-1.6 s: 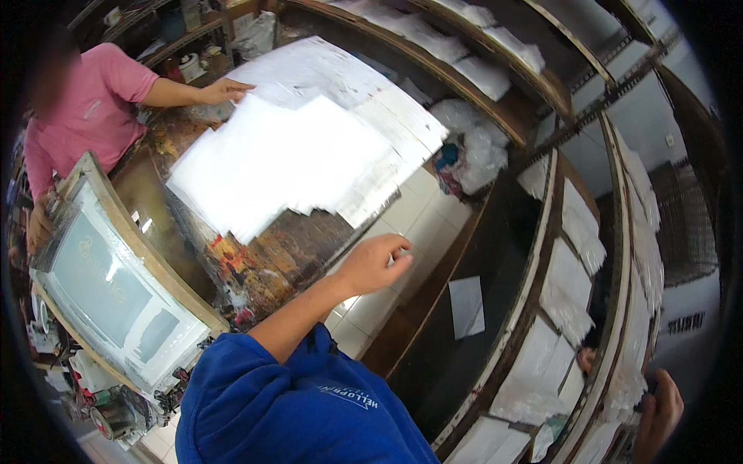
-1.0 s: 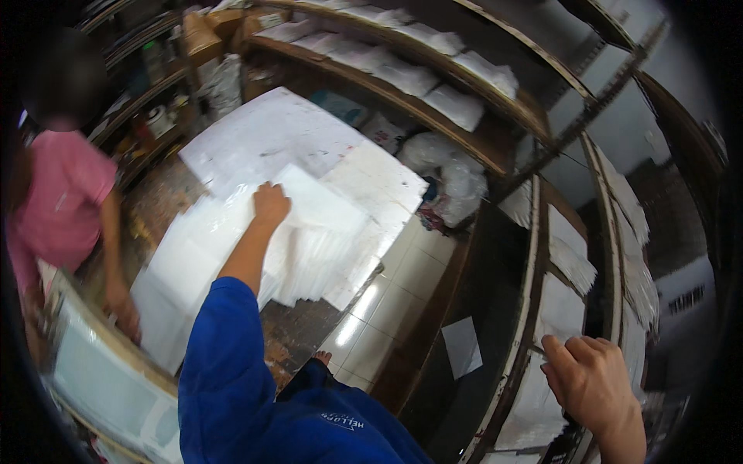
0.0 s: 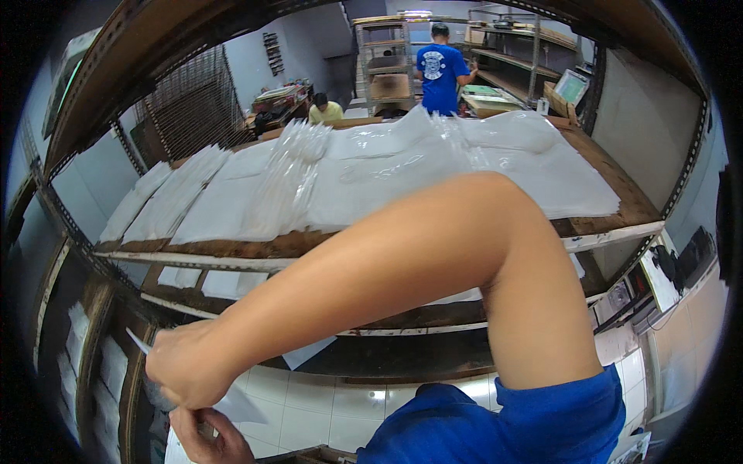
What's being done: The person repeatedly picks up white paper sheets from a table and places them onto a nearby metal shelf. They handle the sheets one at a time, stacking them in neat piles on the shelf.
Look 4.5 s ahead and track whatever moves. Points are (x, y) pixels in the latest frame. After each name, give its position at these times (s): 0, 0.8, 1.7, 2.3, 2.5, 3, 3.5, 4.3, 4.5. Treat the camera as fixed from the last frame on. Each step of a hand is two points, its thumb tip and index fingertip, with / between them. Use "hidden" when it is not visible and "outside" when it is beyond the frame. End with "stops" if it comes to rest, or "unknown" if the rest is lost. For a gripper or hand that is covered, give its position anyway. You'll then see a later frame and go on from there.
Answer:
translucent white printed sheet: (226, 400) (564, 158) (519, 159) hidden hidden hidden hidden hidden hidden
left hand: (198, 408)/(188, 399) (311, 367)/(309, 364) (293, 394)/(292, 390) outside outside outside outside outside outside
right hand: (184, 399)/(191, 388) (592, 150)/(587, 146) (627, 144)/(619, 133) (319, 401)/(318, 403) (307, 422)/(306, 422) (304, 440)/(303, 440) (303, 435)/(303, 434) (314, 432)/(313, 430) (325, 431)/(324, 429)

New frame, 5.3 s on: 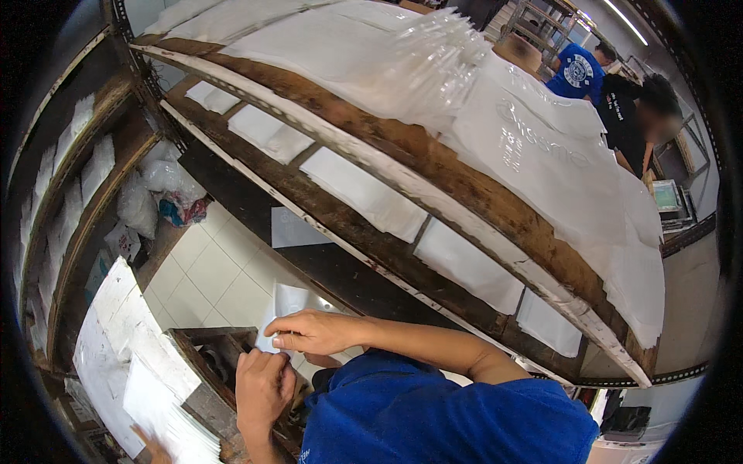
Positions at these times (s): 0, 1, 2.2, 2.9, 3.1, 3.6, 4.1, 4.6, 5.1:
translucent white printed sheet: (284, 311) (360, 329) (391, 345) (560, 255) (556, 245) (552, 241) (551, 245) hidden hidden
left hand: (287, 368)/(284, 365) (321, 335)/(326, 317) (342, 352)/(354, 335) (431, 397)/(427, 395) (445, 404)/(443, 400) (436, 401)/(433, 399) (427, 394)/(425, 392) (356, 373)/(361, 369) (243, 391)/(247, 385)
right hand: (278, 344)/(269, 334) (425, 327)/(423, 326) (457, 350)/(452, 348) (592, 258)/(591, 257) (588, 258)/(586, 258) (585, 261)/(584, 261) (586, 258)/(586, 255) (521, 243)/(516, 233) (352, 340)/(348, 337)

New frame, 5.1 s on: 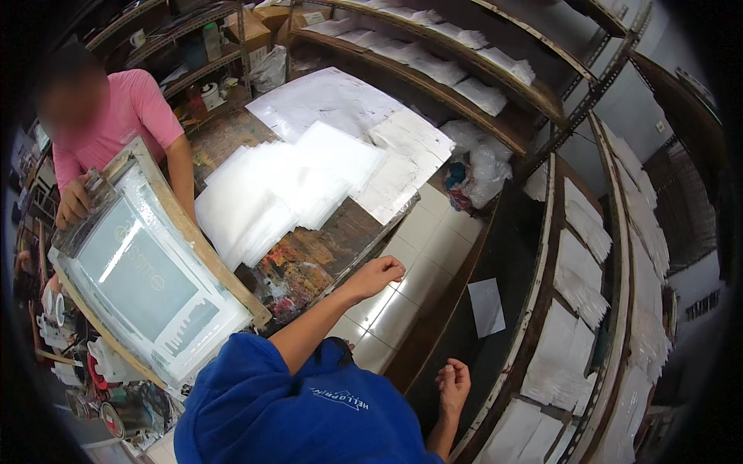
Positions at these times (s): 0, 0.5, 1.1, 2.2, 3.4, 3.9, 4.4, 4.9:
translucent white printed sheet: (340, 157) (340, 157) (344, 162) (346, 146) (442, 289) (444, 290) (444, 288) (442, 324)
left hand: (401, 271)/(401, 274) (375, 221)/(373, 222) (333, 158)/(328, 153) (375, 168)/(374, 165) (433, 292)/(444, 290) (430, 263)/(448, 269) (411, 261)/(428, 267) (377, 201)/(377, 200)
right hand: (450, 365)/(450, 361) (440, 326)/(439, 324) (451, 305)/(450, 305) (434, 310)/(433, 308) (465, 314)/(467, 309) (456, 346)/(459, 342) (465, 339)/(467, 336) (458, 343)/(460, 340)

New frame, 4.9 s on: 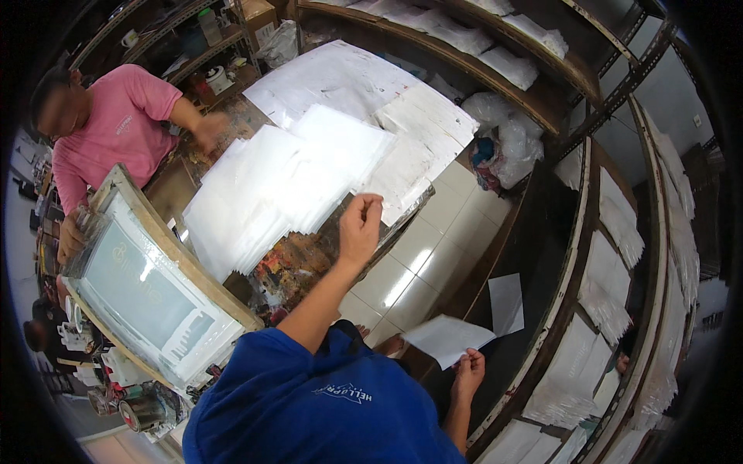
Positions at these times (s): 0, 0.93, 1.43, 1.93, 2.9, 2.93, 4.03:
translucent white printed sheet: (448, 339) (479, 380) outside stops
translucent white printed sheet: hidden hidden hidden hidden (501, 399) (500, 399) outside
left hand: (377, 204)/(379, 202) (331, 109)/(328, 96) unknown
right hand: (466, 355)/(469, 351) (473, 398)/(479, 393) outside outside (472, 413)/(485, 397) (473, 411)/(481, 399) outside

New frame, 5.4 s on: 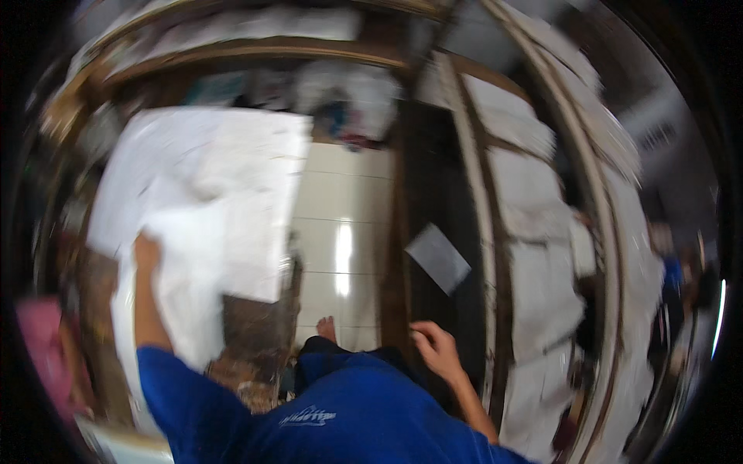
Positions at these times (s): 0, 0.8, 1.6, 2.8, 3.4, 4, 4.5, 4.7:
translucent white printed sheet: (186, 238) (398, 285) (518, 396) (523, 390) hidden hidden hidden hidden
translucent white printed sheet: hidden hidden hidden hidden (196, 275) (184, 240) (184, 241) (177, 243)
left hand: (163, 233)/(152, 226) (390, 338)/(394, 334) (427, 391)/(434, 378) (416, 390)/(417, 380) (323, 326)/(314, 315) (165, 255)/(161, 243) (161, 254)/(158, 244) (164, 264)/(161, 255)
right hand: (418, 336)/(416, 328) (418, 330)/(416, 310) (524, 430)/(524, 430) (499, 434)/(513, 430) (500, 381)/(508, 383) (420, 318)/(425, 309) (395, 295)/(402, 288) (394, 295)/(399, 285)

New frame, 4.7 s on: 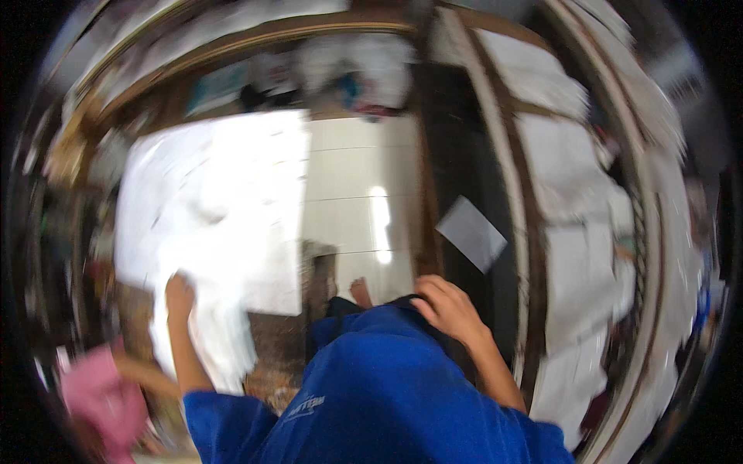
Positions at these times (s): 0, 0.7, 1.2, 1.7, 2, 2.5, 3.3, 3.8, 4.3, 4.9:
translucent white printed sheet: (197, 264) (200, 255) (342, 227) (564, 222) (595, 271) (602, 269) (603, 272) (599, 272) (597, 262) (563, 174)
left hand: (189, 285)/(185, 277) (192, 256)/(189, 253) (335, 280)/(336, 271) (393, 297)/(400, 283) (386, 300)/(390, 288) (377, 298)/(379, 288) (347, 295)/(348, 286) (363, 286)/(364, 279) (363, 290)/(364, 283) (338, 286)/(332, 278)
right hand: (419, 302)/(423, 291) (385, 273)/(384, 259) (346, 247)/(345, 241) (595, 264)/(599, 258) (614, 300)/(612, 303) (613, 298)/(614, 299) (614, 302)/(618, 303) (612, 305)/(614, 306) (612, 294)/(612, 298) (607, 237)/(607, 231)

